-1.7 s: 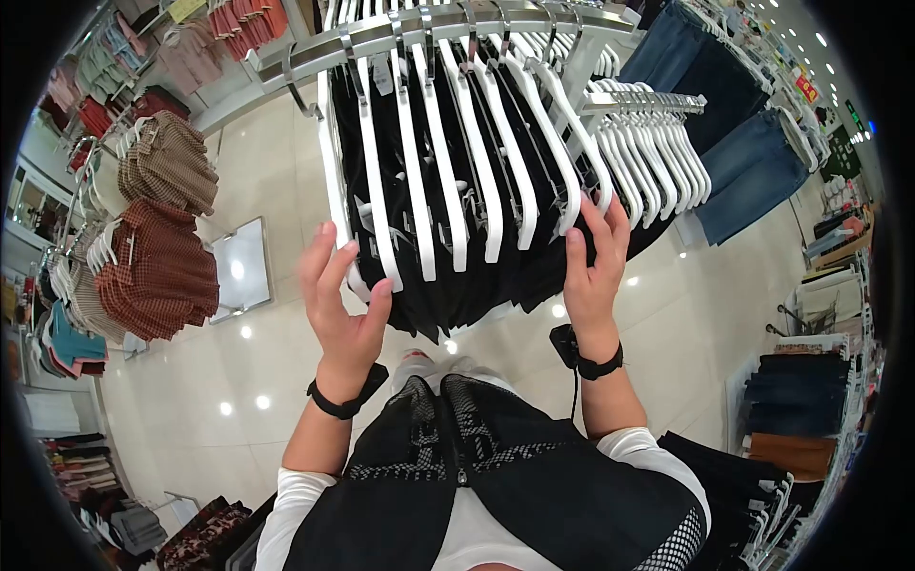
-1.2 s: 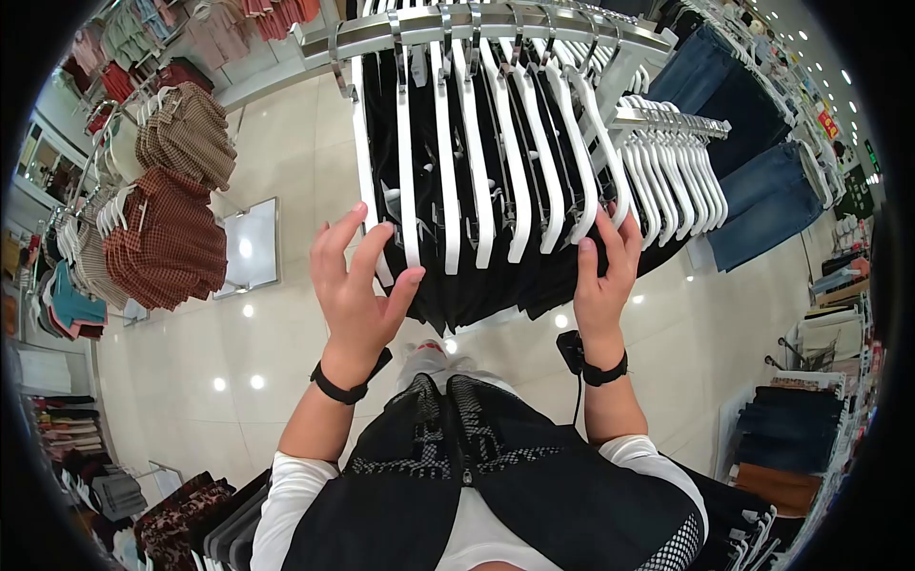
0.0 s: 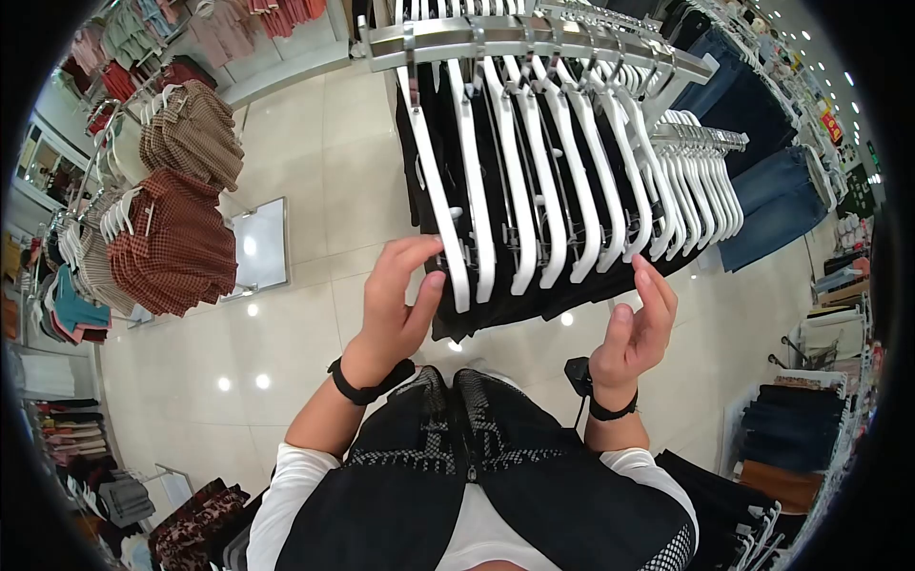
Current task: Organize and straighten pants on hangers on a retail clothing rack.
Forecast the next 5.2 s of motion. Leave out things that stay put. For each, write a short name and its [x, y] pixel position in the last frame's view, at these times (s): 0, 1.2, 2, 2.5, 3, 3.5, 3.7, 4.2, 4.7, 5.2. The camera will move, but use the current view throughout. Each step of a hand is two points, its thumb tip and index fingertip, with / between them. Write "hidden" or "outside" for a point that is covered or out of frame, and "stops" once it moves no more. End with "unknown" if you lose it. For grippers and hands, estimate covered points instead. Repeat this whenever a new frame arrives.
black pants on white hanger: [426, 157] [358, 115] [429, 120] [457, 155] [435, 148] [403, 133] [401, 127] [399, 118] [431, 119] [464, 154]
black pants on white hanger: [470, 157] [470, 157] [469, 132] [475, 155] [466, 150] [449, 138] [450, 134] [452, 131] [474, 125] [500, 152]
black pants on white hanger: [509, 154] [509, 154] [507, 134] [508, 157] [495, 148] [502, 146] [499, 140] [490, 144] [506, 135] [517, 152]
black pants on white hanger: [539, 150] [539, 150] [537, 139] [536, 157] [517, 149] [549, 151] [548, 153] [545, 162] [537, 144] [529, 154]
black pants on white hanger: [596, 143] [596, 143] [611, 154] [592, 157] [600, 150] [598, 142] [596, 139] [592, 146] [597, 153] [595, 157]
black pants on white hanger: [625, 143] [645, 164] [645, 164] [624, 154] [634, 150] [618, 138] [618, 138] [618, 138] [627, 145] [638, 157]
left hand: [437, 274]/[439, 243] [385, 266]/[401, 245] [526, 313]/[548, 253] [558, 294]/[556, 231] [508, 270]/[532, 220] [459, 277]/[488, 244] [446, 289]/[475, 257] [464, 290]/[503, 253] [506, 297]/[534, 245] [562, 286]/[556, 230]
right hand: [621, 302]/[635, 268] [499, 301]/[521, 262] [549, 296]/[572, 250] [584, 284]/[602, 236] [582, 277]/[604, 228] [559, 258]/[567, 212] [554, 256]/[564, 210] [512, 267]/[572, 221] [560, 274]/[579, 227] [622, 254]/[639, 211]

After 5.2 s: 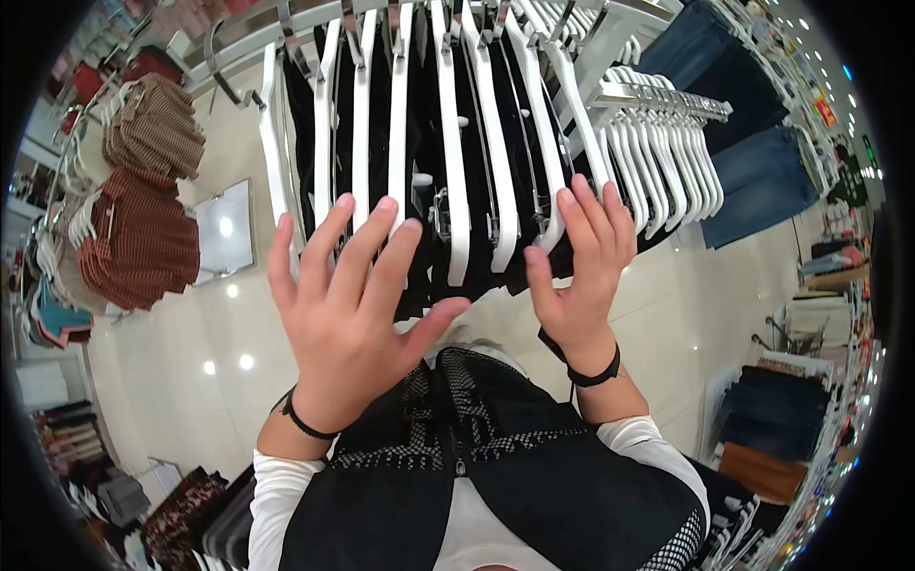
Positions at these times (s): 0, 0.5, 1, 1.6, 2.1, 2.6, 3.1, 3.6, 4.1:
black pants on white hanger: [273, 157] [284, 180] [284, 180] [284, 180] [284, 180] [273, 171] [255, 156] [229, 149] [234, 139]
black pants on white hanger: [322, 143] [328, 175] [328, 175] [328, 175] [334, 172] [321, 158] [318, 142] [286, 136] [291, 140]
black pants on white hanger: [360, 136] [371, 158] [364, 169] [364, 169] [372, 157] [362, 147] [362, 147] [356, 126] [353, 143]
black pants on white hanger: [397, 131] [403, 136] [398, 145] [395, 149] [413, 148] [405, 153] [394, 133] [389, 121] [395, 143]
black pants on white hanger: [450, 131] [445, 128] [440, 129] [434, 134] [456, 139] [454, 141] [414, 126] [362, 124] [362, 124]
black pants on white hanger: [492, 126] [491, 128] [482, 124] [482, 132] [495, 132] [495, 132] [453, 118] [393, 112] [393, 112]
black pants on white hanger: [542, 121] [551, 128] [539, 133] [547, 139] [564, 143] [563, 125] [540, 107] stops
black pants on white hanger: [579, 114] [583, 121] [581, 122] [569, 130] [592, 129] [591, 120] [576, 107] stops
left hand: [438, 294]/[412, 230] [476, 261]/[470, 194] [524, 237]/[505, 175] [538, 247]/[543, 186] [478, 282]/[479, 227] [358, 290]/[338, 243] [325, 293]/[326, 255] [313, 302]/[322, 261] [293, 284]/[319, 262]
right hand: [534, 249]/[553, 194] [561, 257]/[581, 201] [579, 255]/[601, 199] [600, 267]/[614, 218] [601, 258]/[612, 217] [549, 274]/[555, 232] [404, 309]/[399, 250] [357, 286]/[341, 241] [351, 280]/[348, 236]

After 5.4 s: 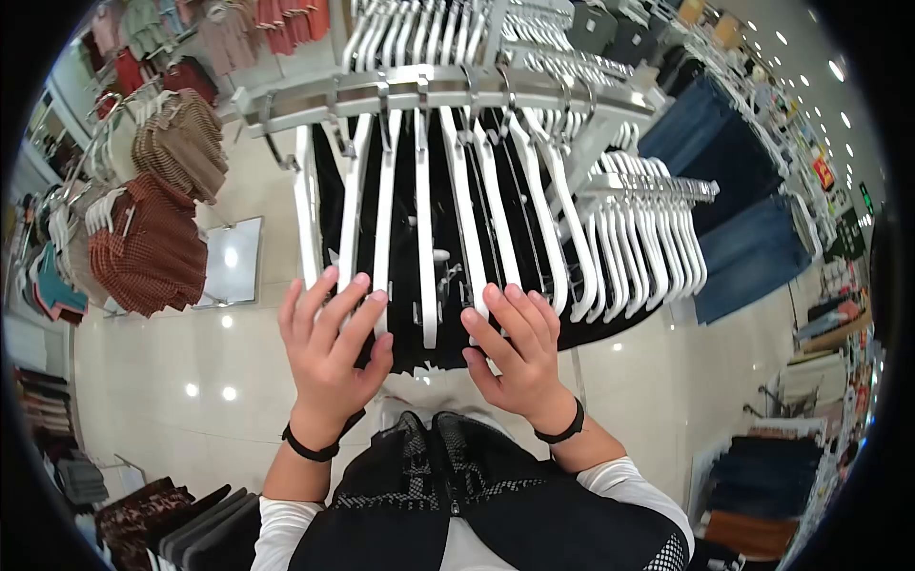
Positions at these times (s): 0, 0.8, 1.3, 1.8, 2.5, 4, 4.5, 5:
black pants on white hanger: [306, 207] [280, 202] [279, 185] [281, 187] [316, 213] [308, 213] stops
black pants on white hanger: [352, 200] [336, 195] [334, 189] [331, 192] [358, 208] [351, 212] stops
black pants on white hanger: [423, 197] [423, 197] [423, 197] [423, 197] [422, 203] [409, 210] stops
black pants on white hanger: [462, 193] [435, 182] [427, 194] [432, 216] [450, 202] stops
black pants on white hanger: [492, 190] [467, 180] [465, 198] [467, 216] [482, 196] stops
black pants on white hanger: [538, 190] [538, 190] [538, 190] [538, 190] [520, 191] [516, 203] [520, 207] [539, 199]
left hand: [375, 334]/[378, 295] [367, 331]/[377, 299] [356, 332]/[377, 302] [354, 329]/[373, 297] [446, 340]/[413, 283] [481, 316]/[497, 276] [452, 331]/[479, 275] [463, 331]/[482, 284]
right hand: [475, 346]/[462, 312] [465, 327]/[465, 282] [450, 319]/[458, 271] [454, 324]/[470, 278] [457, 329]/[445, 286] [543, 300]/[548, 255] [555, 300]/[572, 260] [506, 310]/[519, 264]

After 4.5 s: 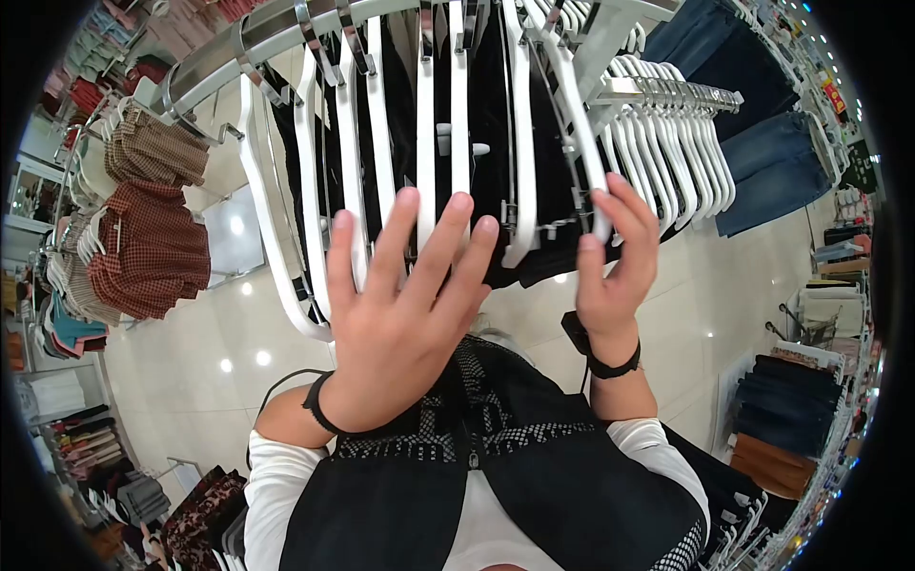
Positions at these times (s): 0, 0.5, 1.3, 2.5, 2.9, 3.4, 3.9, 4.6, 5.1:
black pants on white hanger: [259, 186] [259, 186] [244, 195] [245, 189] [232, 211] [237, 215] [233, 214] [257, 196] [248, 199]
black pants on white hanger: [307, 171] [307, 171] [293, 171] [313, 179] [340, 171] [271, 204] [313, 204] [298, 196] [296, 192]
black pants on white hanger: [349, 157] [347, 154] [322, 153] [349, 182] [363, 163] [318, 178] [325, 193] [304, 206] [334, 210]
black pants on white hanger: [380, 143] [372, 148] [360, 141] [393, 177] [408, 153] [360, 162] [377, 172] [385, 179] [383, 180]
black pants on white hanger: [426, 136] [424, 137] [462, 136] [471, 159] [430, 150] [361, 173] [361, 173] [361, 173] [417, 173]
black pants on white hanger: [460, 128] [467, 125] [510, 120] [512, 132] [512, 132] [512, 132] [512, 132] [512, 132] [493, 145]
black pants on white hanger: [523, 126] [547, 114] [552, 115] [559, 124] stops
left hand: [458, 290]/[481, 222] [471, 291]/[486, 233] [393, 278]/[386, 212] [306, 302]/[297, 252] [237, 300]/[209, 261] [284, 317]/[237, 275] [258, 325]/[230, 272] [310, 316]/[261, 263] [405, 341]/[284, 270]
right hand: [580, 236]/[598, 189] [521, 258]/[531, 202] [520, 264]/[507, 215] [376, 334]/[354, 295] [423, 289]/[385, 258] [356, 319]/[347, 268] [374, 311]/[360, 250] [369, 333]/[327, 300] [423, 313]/[391, 295]

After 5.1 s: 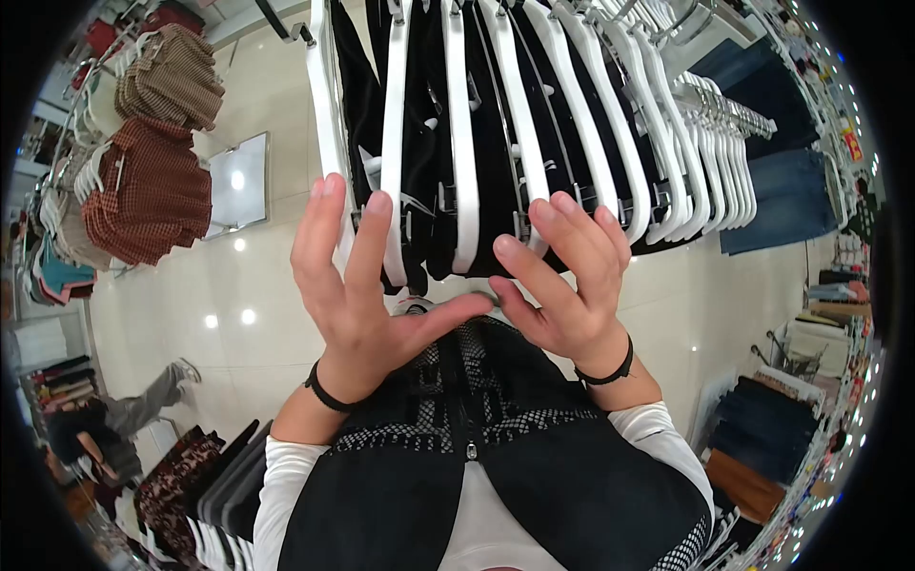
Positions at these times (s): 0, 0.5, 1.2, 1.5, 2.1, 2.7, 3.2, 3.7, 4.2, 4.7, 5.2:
black pants on white hanger: [326, 107] [318, 138] [353, 116] [348, 115] [345, 93] [338, 93] [338, 93] [338, 93] [338, 93] hidden hidden
black pants on white hanger: [393, 107] [377, 133] [414, 118] [407, 117] [412, 93] [410, 97] [410, 97] [410, 97] [410, 97] hidden hidden
black pants on white hanger: [460, 111] [460, 111] [489, 120] [472, 120] [467, 101] [459, 102] [459, 102] [459, 102] [459, 102] hidden hidden
black pants on white hanger: [520, 111] [525, 127] [525, 127] [498, 119] [500, 107] [498, 108] [498, 108] [498, 108] [498, 108] hidden hidden
black pants on white hanger: [576, 111] [592, 125] [569, 119] [558, 117] [550, 115] [543, 115] [543, 115] [543, 115] [543, 115] hidden hidden
black pants on white hanger: [612, 111] [608, 111] [599, 106] [599, 110] [579, 117] [583, 122] [583, 122] [583, 122] [583, 122] hidden hidden
black pants on white hanger: [652, 114] [652, 114] [652, 114] [652, 114] [618, 114] [628, 129] [628, 129] [628, 129] [628, 129] hidden hidden
dark pants on white clip hanger: hidden hidden hidden hidden hidden hidden hidden [688, 187] [679, 146] [651, 139] [658, 139]
dark pants on white clip hanger: hidden hidden hidden hidden hidden hidden hidden [699, 189] [699, 155] [680, 139] [699, 135]
dark pants on white clip hanger: hidden hidden hidden hidden hidden hidden hidden [707, 193] [707, 160] [682, 142] [695, 137]
dark pants on white clip hanger: hidden hidden hidden hidden hidden hidden hidden [684, 164] [684, 164] [680, 147] [692, 141]
bunch of dark pants on white hangers: [722, 168] [722, 168] [722, 168] [722, 168] [722, 168] [722, 168] [722, 168] [722, 168] [731, 187] [715, 163] [721, 159]
left hand: [483, 297]/[376, 189] [515, 286]/[394, 204] [551, 245]/[489, 190] [547, 249]/[474, 199] [529, 264]/[470, 196] [466, 333]/[475, 294] [578, 348]/[601, 344] [671, 245]/[679, 221] [689, 217]/[702, 193] [683, 211]/[691, 189] [718, 210]/[699, 176]
right hand: [508, 268]/[493, 240] [561, 241]/[594, 184] [603, 260]/[619, 208] [593, 278]/[632, 220] [566, 300]/[580, 250] [584, 299]/[657, 254] [615, 345]/[626, 323] [675, 332]/[680, 315] [727, 265]/[740, 246] [743, 198]/[747, 175] [741, 200]/[737, 169]

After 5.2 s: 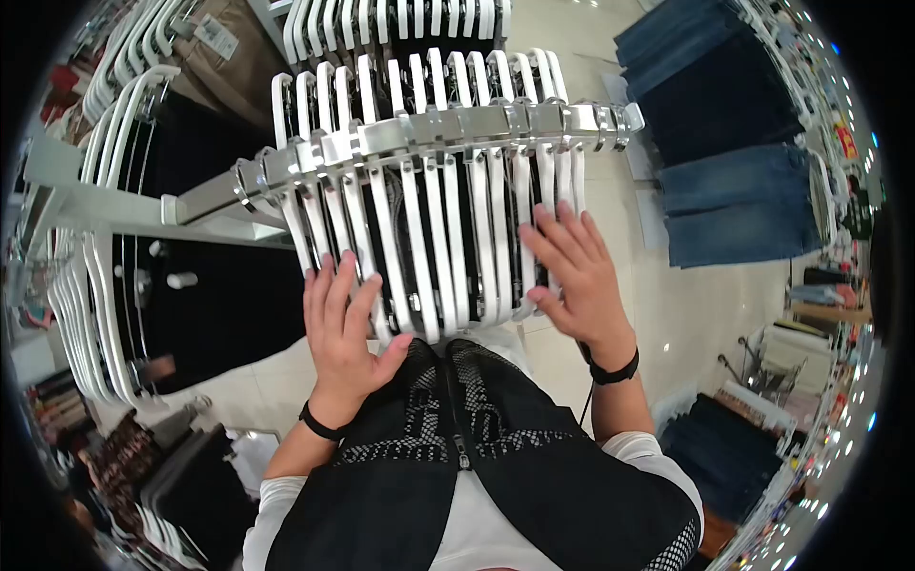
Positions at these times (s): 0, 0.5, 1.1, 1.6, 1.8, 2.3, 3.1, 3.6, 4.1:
dark pants on white clip hanger: [297, 231] [296, 259] [296, 259] [299, 250] [304, 241] [315, 243] [301, 227] [301, 230] [299, 238]
dark pants on white clip hanger: [317, 224] [346, 245] [352, 272] [325, 254] [316, 252] [312, 252] [330, 246] [323, 250] [317, 256]
dark pants on white clip hanger: [339, 218] [358, 234] [361, 250] [342, 234] [342, 242] [339, 234] [349, 227] [350, 230] [352, 234]
dark pants on white clip hanger: [359, 217] [370, 224] [377, 236] [360, 225] [362, 238] [365, 224] [372, 217] stops
bunch of dark pants on white hangers: [486, 214] [483, 207] [491, 200] [488, 193] [489, 201] [475, 214] [491, 197] stops
left hand: [410, 331]/[372, 277] [429, 287]/[405, 241] [453, 282]/[421, 237] [441, 305]/[406, 255] [318, 304]/[281, 267] [318, 314]/[297, 272] [382, 317]/[314, 280] [353, 331]/[303, 299] [365, 324]/[286, 306]
right hand: [524, 289]/[524, 228] [537, 309]/[523, 239] [537, 309]/[524, 241] [507, 295]/[508, 231] [498, 281]/[496, 222] [366, 333]/[339, 295] [393, 331]/[368, 298] [401, 336]/[370, 298] [403, 334]/[374, 293]

